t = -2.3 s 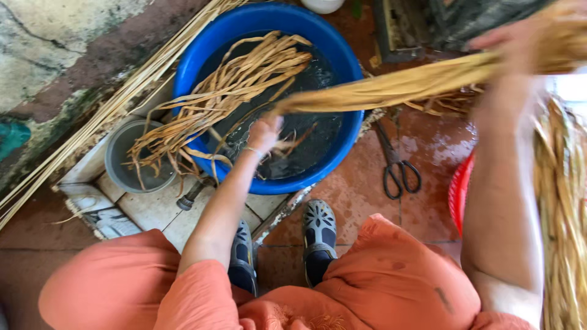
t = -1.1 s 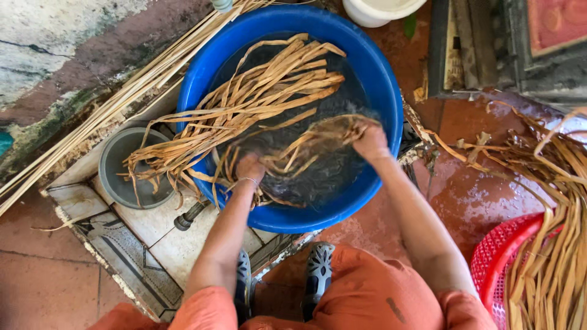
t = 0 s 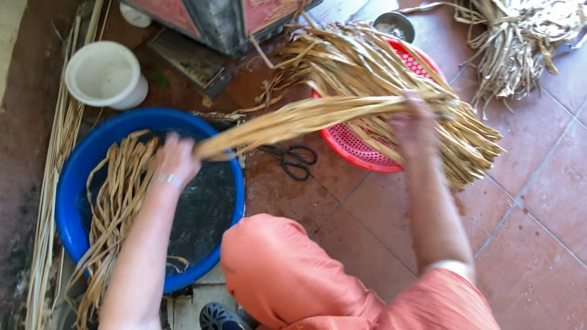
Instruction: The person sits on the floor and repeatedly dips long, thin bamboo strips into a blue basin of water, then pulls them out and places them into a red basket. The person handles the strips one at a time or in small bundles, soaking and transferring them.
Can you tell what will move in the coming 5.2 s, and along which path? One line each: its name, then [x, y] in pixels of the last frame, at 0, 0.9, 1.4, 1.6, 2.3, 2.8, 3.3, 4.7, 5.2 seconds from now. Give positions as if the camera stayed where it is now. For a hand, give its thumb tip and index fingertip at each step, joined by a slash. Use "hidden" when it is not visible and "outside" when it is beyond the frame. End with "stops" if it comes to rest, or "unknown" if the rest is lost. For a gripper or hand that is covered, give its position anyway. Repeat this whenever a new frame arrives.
bundle of tan bamboo strips: [307, 115] [403, 124] hidden hidden hidden hidden hidden hidden hidden
loose bundle of curly tan bamboo strips: [115, 206] [115, 206] [115, 206] [115, 206] [122, 205] [170, 214] [104, 248] [135, 261] [135, 261]
thin bunch of long bamboo strips: hidden hidden hidden hidden hidden hidden hidden [193, 168] [95, 163]
left hand: [194, 155]/[193, 146] [189, 201]/[187, 188] [194, 210]/[189, 200] [179, 218]/[174, 214] [148, 219]/[93, 208] [173, 234]/[166, 220] [108, 278]/[103, 236] [211, 193]/[197, 187] [116, 183]/[125, 171]
right hand: [409, 92]/[409, 92] [534, 165]/[524, 161] [516, 164]/[526, 154] [428, 129]/[426, 126] [224, 167]/[217, 166] [216, 185]/[211, 184] [215, 184]/[210, 183] [187, 140]/[186, 141] [38, 116]/[44, 120]

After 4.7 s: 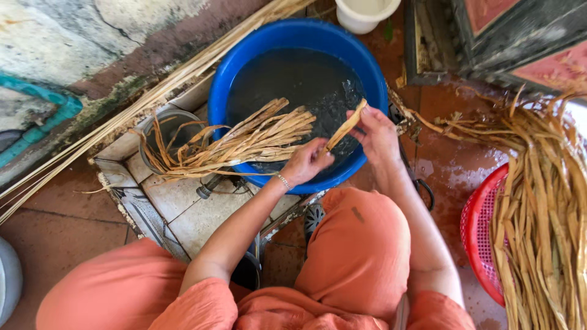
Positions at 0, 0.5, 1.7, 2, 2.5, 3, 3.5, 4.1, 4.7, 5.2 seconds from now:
thin bunch of long bamboo strips: [341, 131] [321, 71] [349, 89] [353, 100] [358, 112] [364, 123] [367, 127] [386, 105] [369, 114] [330, 93]
left hand: [331, 162]/[325, 145] [311, 96]/[320, 92] [343, 100]/[348, 115] [343, 113]/[347, 128] [332, 138]/[335, 155] [310, 170]/[313, 185] [284, 181]/[285, 192] [291, 150]/[290, 145] [286, 117]/[273, 116] [318, 70]/[321, 78]
right hand: [364, 110]/[361, 108] [349, 7]/[342, 10] [380, 25]/[368, 29] [393, 26]/[385, 26] [418, 41]/[411, 35] [449, 45]/[439, 37] [485, 53]/[478, 47] [458, 22]/[445, 23] [352, 37]/[355, 43] [323, 25]/[313, 26]

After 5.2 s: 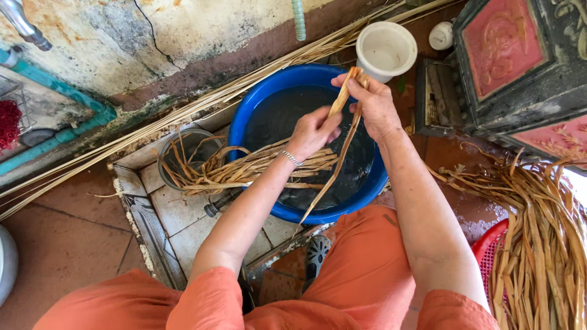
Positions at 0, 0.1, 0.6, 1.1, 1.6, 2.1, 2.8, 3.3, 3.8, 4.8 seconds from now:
thin bunch of long bamboo strips: [347, 138] [348, 143] [374, 101] [380, 136] [375, 162] [375, 173] [367, 180] [387, 171] [379, 168] [355, 151]
left hand: [338, 117]/[339, 123] [341, 101]/[345, 105] [376, 101]/[374, 108] [380, 143]/[379, 152] [344, 185]/[340, 194] [320, 207]/[318, 213] [267, 218]/[265, 225] [285, 191]/[289, 190] [322, 153]/[320, 152] [363, 113]/[365, 127]
right hand: [348, 82]/[339, 81] [347, 81]/[335, 80] [388, 77]/[380, 77] [438, 87]/[430, 86] [450, 105]/[447, 100] [470, 118]/[466, 111] [508, 130]/[492, 124] [457, 99]/[456, 108] [404, 91]/[400, 97] [381, 80]/[371, 86]

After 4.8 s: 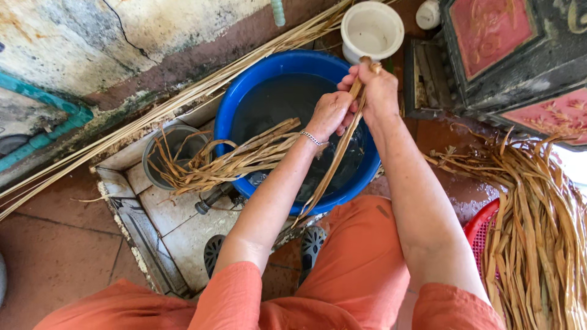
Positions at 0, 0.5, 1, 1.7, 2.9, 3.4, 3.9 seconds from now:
thin bunch of long bamboo strips: [344, 138] [362, 120] [362, 136] [371, 150] [362, 161] [366, 163] [385, 152]
left hand: [350, 97]/[353, 112] [353, 128]/[357, 145] [342, 157]/[343, 173] [327, 189]/[326, 199] [260, 218]/[256, 226] [233, 214]/[235, 224] [281, 191]/[272, 192]
right hand: [367, 61]/[358, 68] [401, 59]/[393, 64] [429, 67]/[417, 69] [464, 92]/[451, 87] unknown

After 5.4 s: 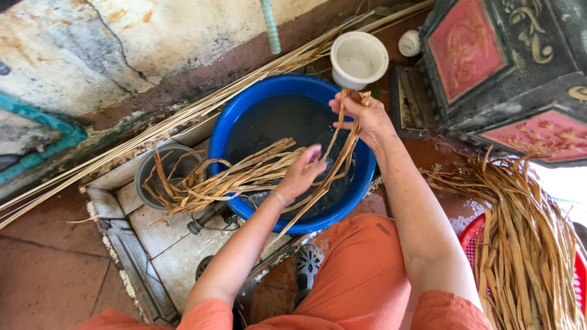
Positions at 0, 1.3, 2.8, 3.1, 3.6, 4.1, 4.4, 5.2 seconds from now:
thin bunch of long bamboo strips: [341, 156] [354, 152] [377, 163] [359, 168] [334, 162] [324, 154] [343, 135] [350, 152]
left hand: [322, 162]/[320, 147] [334, 176]/[333, 191] [280, 193]/[283, 189] [287, 185]/[289, 182] [327, 121]/[328, 113] [335, 100]/[341, 117] [341, 116]/[345, 136] [319, 188]/[321, 203]
right hand: [344, 98]/[339, 96] [405, 91]/[396, 95] [417, 97]/[411, 99] [380, 98]/[380, 103] [336, 97]/[332, 97] [340, 86]/[329, 93] [364, 84]/[355, 91] [415, 100]/[409, 99]

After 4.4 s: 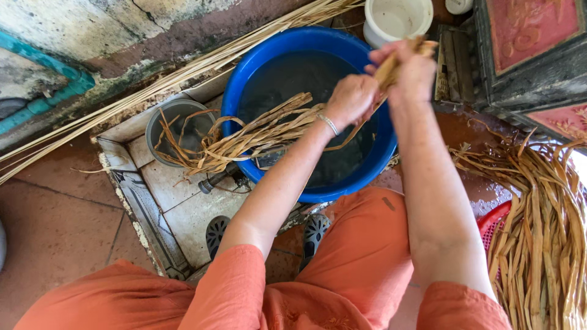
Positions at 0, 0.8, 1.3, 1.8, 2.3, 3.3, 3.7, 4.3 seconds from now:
thin bunch of long bamboo strips: [371, 101] [376, 121] [384, 132] [395, 135] [372, 129] [359, 137] [355, 124] [341, 126]
left hand: [373, 78]/[374, 102] [339, 158]/[338, 175] [318, 186]/[318, 199] [302, 191]/[306, 199] [293, 173]/[295, 170] [315, 122]/[315, 113] [337, 124]/[335, 108] [348, 88]/[353, 105]
right hand: [405, 41]/[392, 48] [460, 65]/[452, 64] [493, 82]/[484, 78] [527, 82]/[513, 86] [420, 72]/[419, 77] [372, 74]/[363, 82] [368, 61]/[366, 58] [369, 52]/[360, 59]

